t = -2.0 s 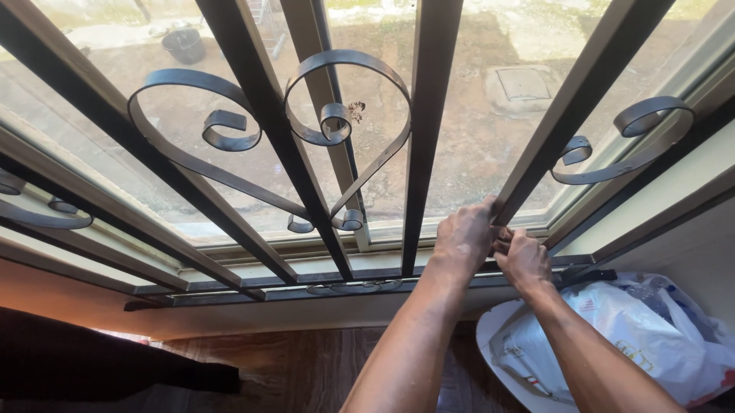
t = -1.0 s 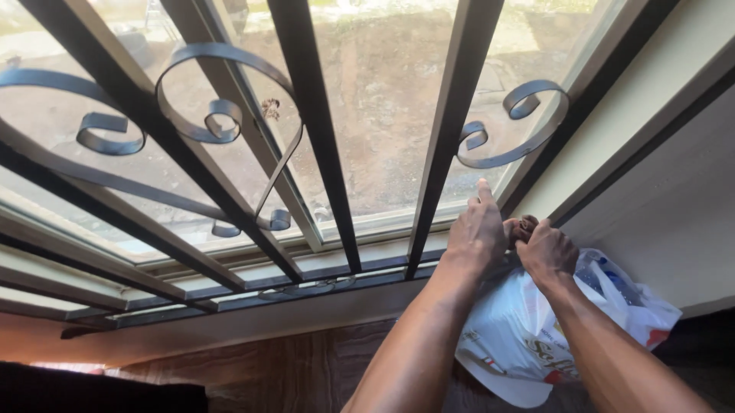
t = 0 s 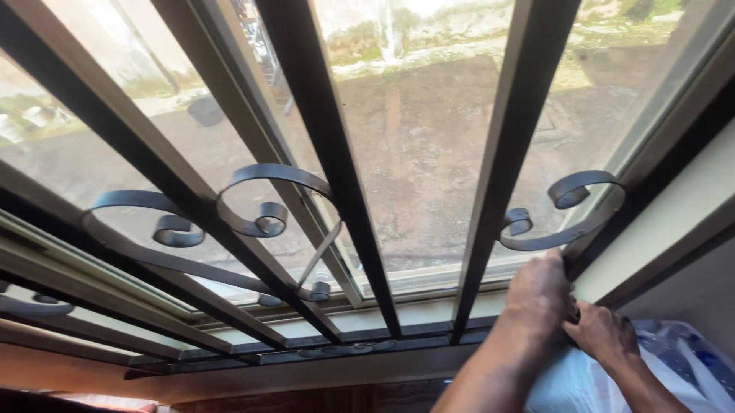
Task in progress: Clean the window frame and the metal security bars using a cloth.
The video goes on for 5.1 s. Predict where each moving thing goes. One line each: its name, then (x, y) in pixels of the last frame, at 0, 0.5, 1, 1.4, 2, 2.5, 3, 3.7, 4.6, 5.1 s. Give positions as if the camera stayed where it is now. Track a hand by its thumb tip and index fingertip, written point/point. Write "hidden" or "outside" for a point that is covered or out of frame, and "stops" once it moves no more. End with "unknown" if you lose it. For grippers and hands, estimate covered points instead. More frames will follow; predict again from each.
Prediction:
dark brown cloth: (573, 311) (568, 342) (541, 336) (539, 342) (541, 331) (546, 334) (483, 301) (484, 319) (473, 321) (422, 320)
left hand: (565, 271)/(559, 265) (585, 289)/(566, 267) (581, 287)/(558, 266) (583, 283)/(561, 266) (588, 285)/(568, 268) (546, 327)/(532, 312) (476, 345)/(471, 334) (423, 343)/(426, 335) (440, 344)/(442, 321) (400, 346)/(397, 321)
right hand: (565, 327)/(576, 314) (553, 340)/(565, 343) (533, 326)/(545, 324) (537, 324)/(542, 306) (554, 315)/(540, 309) (556, 325)/(544, 324) (480, 301)/(484, 294) (482, 313)/(483, 312) (461, 324)/(481, 314) (419, 309)/(415, 326)

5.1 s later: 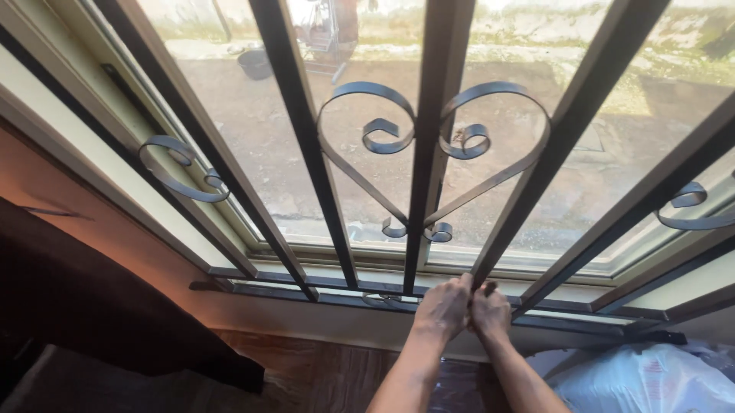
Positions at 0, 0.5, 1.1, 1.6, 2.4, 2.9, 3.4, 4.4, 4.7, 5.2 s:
dark brown cloth: (480, 294) (437, 273) (419, 256) (410, 261) (414, 251) (398, 252) (405, 266) stops
left hand: (467, 308)/(466, 286) (431, 285)/(428, 275) (404, 246)/(396, 239) (381, 249)/(376, 242) (369, 233)/(356, 225) (371, 231)/(355, 224) stops
right hand: (480, 283)/(470, 299) (461, 243)/(441, 250) (409, 249)/(413, 238) (412, 251)/(407, 241) (423, 233)/(430, 229) (407, 236)/(405, 230) (418, 239)/(418, 235) (416, 251)/(419, 240) (404, 260)/(405, 243) (407, 262)/(407, 248)

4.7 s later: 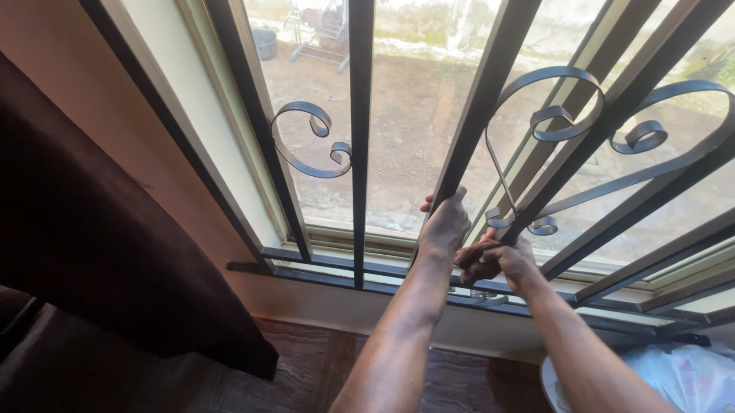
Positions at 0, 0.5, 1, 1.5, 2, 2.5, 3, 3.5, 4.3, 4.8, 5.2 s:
dark brown cloth: (478, 262) (478, 262) (483, 262) (477, 263) (474, 264) (472, 266) (470, 269) stops

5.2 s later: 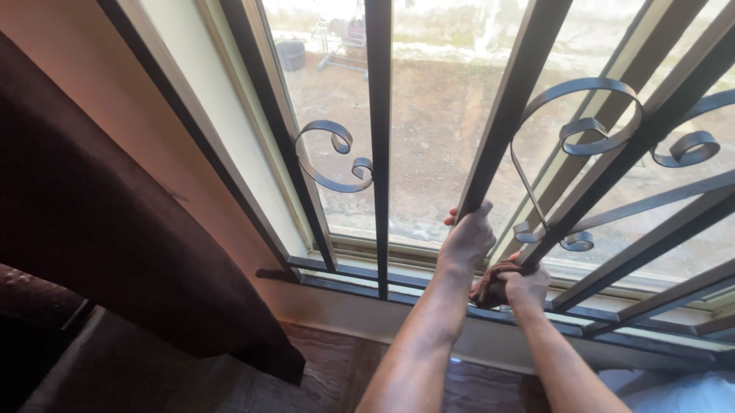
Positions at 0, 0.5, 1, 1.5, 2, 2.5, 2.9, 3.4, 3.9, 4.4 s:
dark brown cloth: (493, 285) (496, 287) (493, 286) (495, 288) (476, 303) (461, 234) (454, 249) (471, 229) (476, 226) (482, 206)
left hand: (469, 233)/(455, 230) (472, 235)/(454, 229) (469, 236)/(453, 232) (470, 231)/(454, 230) (450, 286)/(457, 268) (438, 213)/(443, 208) (457, 225)/(454, 182) (478, 242)/(444, 183) (467, 233)/(456, 213) (477, 211)/(467, 185)
right hand: (497, 274)/(503, 261) (495, 278)/(501, 263) (497, 274)/(508, 261) (501, 284)/(522, 295) (470, 292)/(467, 300) (455, 225)/(476, 212) (459, 189)/(457, 181) (462, 195)/(458, 186) (462, 215)/(465, 197) (491, 199)/(484, 194)

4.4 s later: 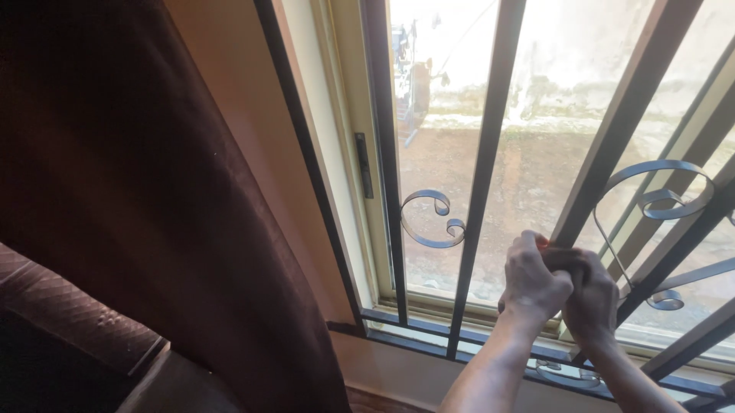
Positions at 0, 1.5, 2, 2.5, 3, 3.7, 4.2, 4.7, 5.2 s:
dark brown cloth: (559, 264) (537, 307) (541, 284) (531, 302) (534, 304) (527, 312) (525, 314) (518, 323) (519, 327)
left hand: (557, 268)/(545, 244) (590, 256)/(565, 241) (586, 254)/(560, 217) (587, 238)/(572, 221) (587, 247)/(571, 228) (590, 253)/(568, 236) (573, 258)/(558, 237) (573, 268)/(559, 237) (563, 272)/(557, 242)
right hand: (567, 258)/(557, 253) (530, 247)/(531, 243) (529, 236)/(536, 226) (546, 227)/(543, 224) (533, 235)/(538, 228) (537, 237)/(534, 238) (529, 248)/(529, 240) (523, 259)/(526, 251) (520, 267)/(519, 264)

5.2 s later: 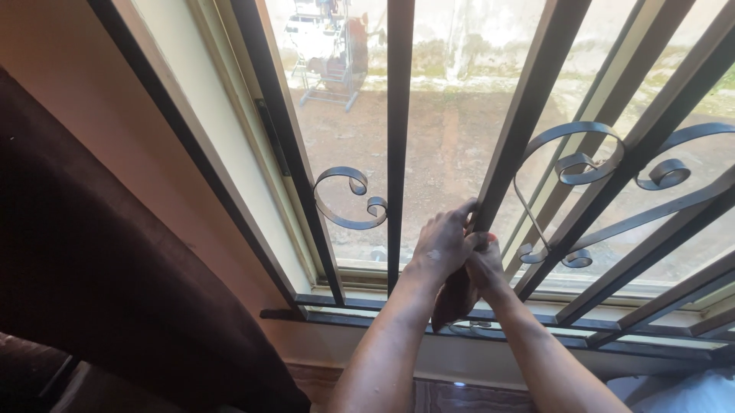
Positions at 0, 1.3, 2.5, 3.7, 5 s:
dark brown cloth: (455, 295) (448, 303) hidden (460, 303) (455, 320)
left hand: (490, 239)/(484, 209) (482, 236)/(483, 214) (514, 202)/(512, 207) (504, 208)/(505, 214) (499, 205)/(500, 213)
right hand: (453, 236)/(453, 233) (449, 253)/(449, 242) (449, 255)/(465, 247) (454, 228)/(467, 219) (437, 269)/(444, 265)

